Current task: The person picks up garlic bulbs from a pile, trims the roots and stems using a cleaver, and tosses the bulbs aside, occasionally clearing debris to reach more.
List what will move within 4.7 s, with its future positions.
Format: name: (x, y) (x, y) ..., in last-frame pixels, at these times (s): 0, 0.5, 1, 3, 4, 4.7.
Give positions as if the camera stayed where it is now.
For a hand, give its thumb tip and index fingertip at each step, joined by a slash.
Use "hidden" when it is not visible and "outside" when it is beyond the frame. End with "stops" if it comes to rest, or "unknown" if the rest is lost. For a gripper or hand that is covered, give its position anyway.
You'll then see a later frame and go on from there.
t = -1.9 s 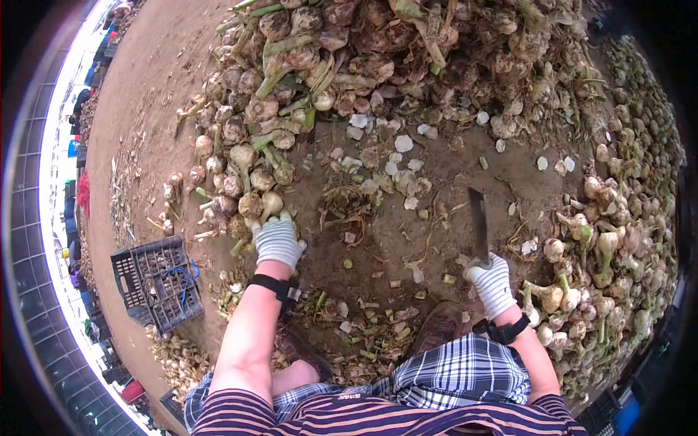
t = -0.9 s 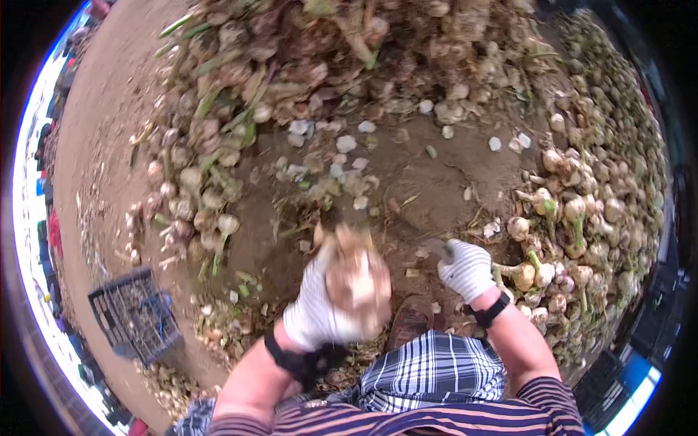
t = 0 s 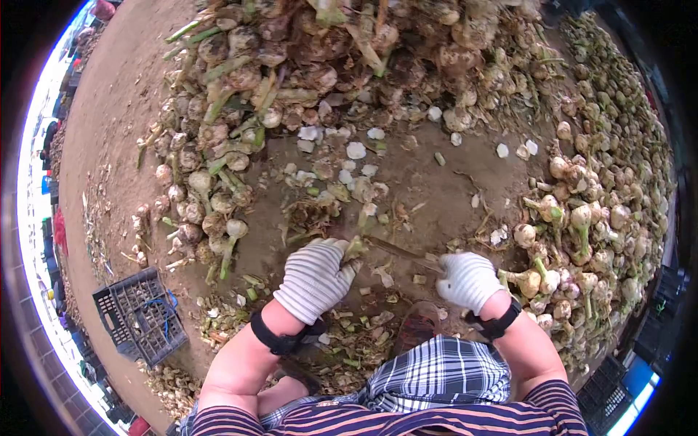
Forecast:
steel cleaver: (404, 254) (449, 225) (442, 221) (377, 276) (401, 248) (471, 227)
garlic bulb with pale green stem: hidden hidden hidden (371, 249) (374, 288) hidden
large brownish garlic bulb: hidden (211, 136) (220, 145) (342, 161) stops
left hand: (356, 259)/(345, 246) (247, 155)/(211, 152) (231, 150)/(206, 138) (403, 287)/(399, 256) (370, 272)/(384, 264) (315, 165)/(349, 148)
right hand: (443, 279)/(447, 273) (447, 266)/(446, 261) (437, 262)/(438, 252) (416, 284)/(421, 274) (434, 278)/(436, 272) (468, 269)/(470, 262)

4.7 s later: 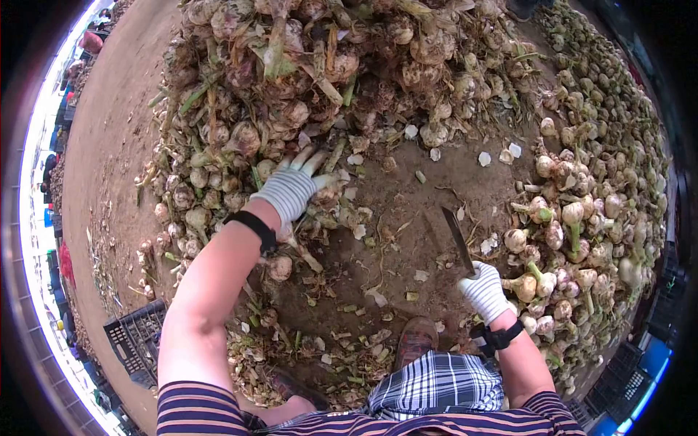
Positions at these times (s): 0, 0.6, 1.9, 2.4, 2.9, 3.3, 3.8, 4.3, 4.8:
steel cleaver: (458, 240) (359, 287) hidden (425, 240) (361, 290) (416, 258) (413, 275) (399, 279) (384, 284)
large brownish garlic bulb: (325, 191) (354, 259) (342, 291) hidden hidden hidden hidden hidden hidden
white long-stemmed garlic bulb: (281, 235) (281, 235) (281, 235) (284, 227) (342, 262) (353, 327) (350, 304) (516, 307) hidden
small garlic bulb: hidden hidden hidden hidden (292, 212) (292, 212) (292, 212) (292, 212) (318, 208)
left hand: (298, 197)/(329, 177) (342, 234)/(374, 238) (374, 286)/(373, 247) (302, 251)/(271, 222) (339, 264)/(357, 254) (377, 323)/(357, 278) (342, 298)/(354, 271) (456, 297)/(469, 255) (321, 224)/(318, 201)
right hand: (458, 282)/(460, 275) (407, 293)/(413, 285) (449, 298)/(449, 292) (436, 279)/(437, 274) (407, 297)/(413, 290) (438, 277)/(441, 276) (424, 293)/(423, 288) (434, 290)/(434, 286) (443, 277)/(445, 271)

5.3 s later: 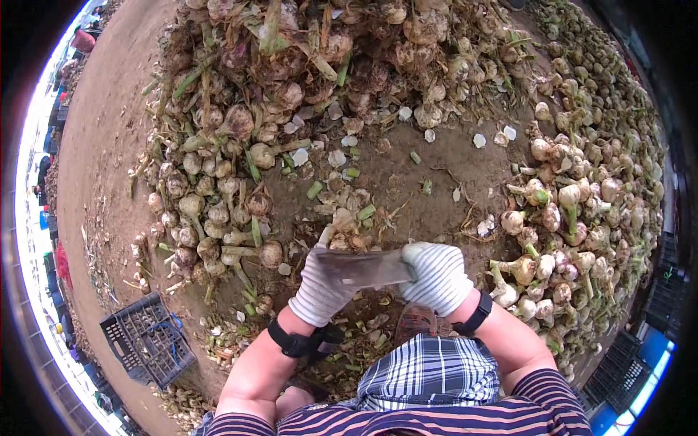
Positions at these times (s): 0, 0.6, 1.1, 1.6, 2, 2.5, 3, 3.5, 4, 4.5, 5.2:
steel cleaver: (365, 268) (403, 253) (408, 268) (440, 225) (378, 238) (367, 271) (395, 239) (393, 245) (434, 214) (364, 257) (420, 229)
small garlic bulb: (347, 241) (322, 260) (323, 223) hidden hidden hidden hidden hidden hidden hidden hidden
tan garlic bulb: (262, 156) (262, 156) (262, 156) (259, 152) (331, 215) (341, 248) (311, 243) (333, 271) hidden hidden hidden
reddish-brown garlic bulb: (258, 202) (258, 202) (258, 202) (258, 202) (258, 202) (258, 202) (258, 202) (258, 202) (254, 202) (322, 227) (325, 236)
left hand: (355, 256)/(364, 235) (328, 252)/(328, 230) (363, 243)/(358, 212) (272, 141)/(269, 162) (319, 206)/(325, 198) (371, 273)/(360, 242) (300, 258)/(316, 226) (343, 260)/(343, 255) (276, 211)/(250, 182) (329, 231)/(321, 204) (356, 263)/(317, 212)
right hand: (408, 269)/(414, 261) (412, 274)/(414, 268) (429, 288)/(430, 281) (443, 269)/(441, 262) (423, 254)/(427, 249) (406, 270)/(413, 265) (415, 275)/(413, 274) (430, 272)/(430, 266) (439, 256)/(440, 254) (409, 264)/(416, 257) (442, 256)/(441, 253)

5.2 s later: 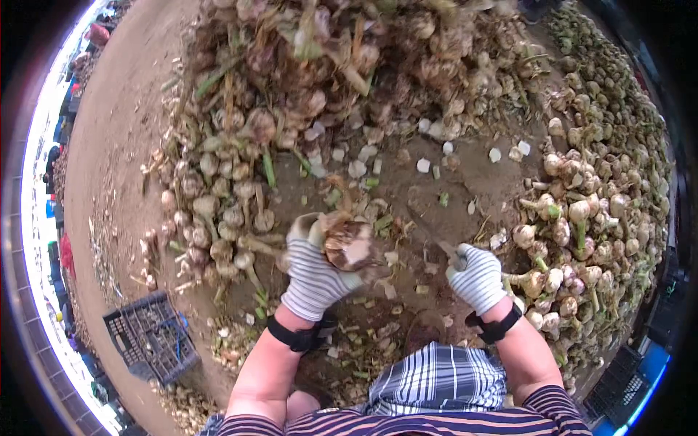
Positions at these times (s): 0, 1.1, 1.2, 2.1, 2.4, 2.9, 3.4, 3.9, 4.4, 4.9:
steel cleaver: (436, 240) (430, 232) (430, 232) (358, 282) (389, 297) (435, 267) (389, 264) (439, 241) (363, 280) (410, 243)
reddish-brown garlic bulb: (349, 244) (536, 278) (629, 276) hidden hidden hidden hidden hidden hidden hidden
small tan garlic bulb: (264, 220) (264, 220) (264, 220) (366, 253) (381, 268) (337, 246) (353, 265) hidden hidden hidden
round orange-tinted garlic bulb: (284, 262) (284, 262) (284, 262) (284, 262) (284, 262) (284, 262) (284, 262) (313, 258) (344, 254) (367, 301)
left hand: (376, 272)/(341, 220) (459, 255)/(468, 217) (387, 239)/(408, 193) (343, 234)/(378, 231) (391, 279)/(399, 259) (356, 265)/(332, 219) (363, 261)/(358, 257) (337, 258)/(314, 207) (340, 243)/(358, 243) (391, 285)/(383, 258)
right hand: (456, 268)/(455, 264) (430, 264)/(424, 266) (438, 266)/(436, 263) (406, 286)/(412, 278) (419, 296)/(427, 288) (441, 280)/(440, 275) (430, 284)/(432, 277) (448, 268)/(447, 264) (408, 289)/(415, 280) (440, 266)/(444, 264)

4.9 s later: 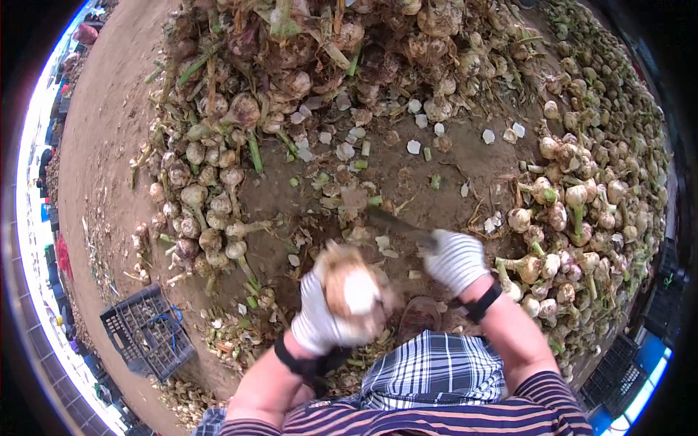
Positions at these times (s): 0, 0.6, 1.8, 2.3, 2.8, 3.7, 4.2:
steel cleaver: (401, 227) (386, 237) (423, 225) (352, 269) (410, 238) (383, 248) (430, 212)
round orange-tinted garlic bulb: (354, 288) (344, 268) hidden hidden hidden hidden hidden
dirty white garlic bulb: (231, 175) (231, 175) (231, 174) (345, 237) (358, 291) (344, 276) hidden
left hand: (380, 271)/(371, 242) (336, 276)/(351, 244) (251, 178)/(220, 177) (318, 214)/(359, 212) (382, 320)/(370, 247) (355, 267)/(358, 250) (250, 219)/(237, 236)
right hand: (433, 250)/(437, 248) (418, 267)/(419, 259) (436, 262)/(439, 251) (402, 273)/(408, 266) (445, 254)/(451, 253) (424, 268)/(425, 260) (441, 250)/(441, 247)

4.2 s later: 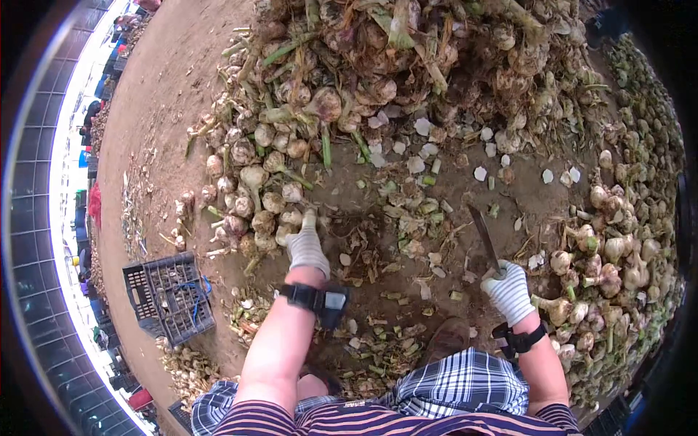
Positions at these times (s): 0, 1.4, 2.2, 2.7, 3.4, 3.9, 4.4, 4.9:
steel cleaver: (484, 239) (447, 255) (447, 247) (505, 241) (426, 272) (426, 299) (464, 257) (433, 267)
thick-stemmed garlic bulb: (290, 218) (413, 299) (396, 247) hidden hidden hidden hidden hidden
pink-white garlic bulb: (292, 192) (292, 192) (292, 192) (317, 169) (411, 237) (422, 266) (383, 232) (393, 254)
left hand: (311, 211)/(291, 224) (435, 291)/(415, 258) (370, 236)/(383, 237) (336, 163)/(306, 175) (395, 215)/(422, 215) (414, 265)/(428, 259) (382, 233)/(387, 214) (412, 265)/(414, 252)
right hand: (487, 277)/(487, 274) (471, 282)/(475, 277) (452, 288)/(453, 286) (488, 285)/(489, 281) (467, 287)/(472, 282) (468, 290)/(473, 285) (472, 290)/(471, 288) (465, 295)/(467, 288)

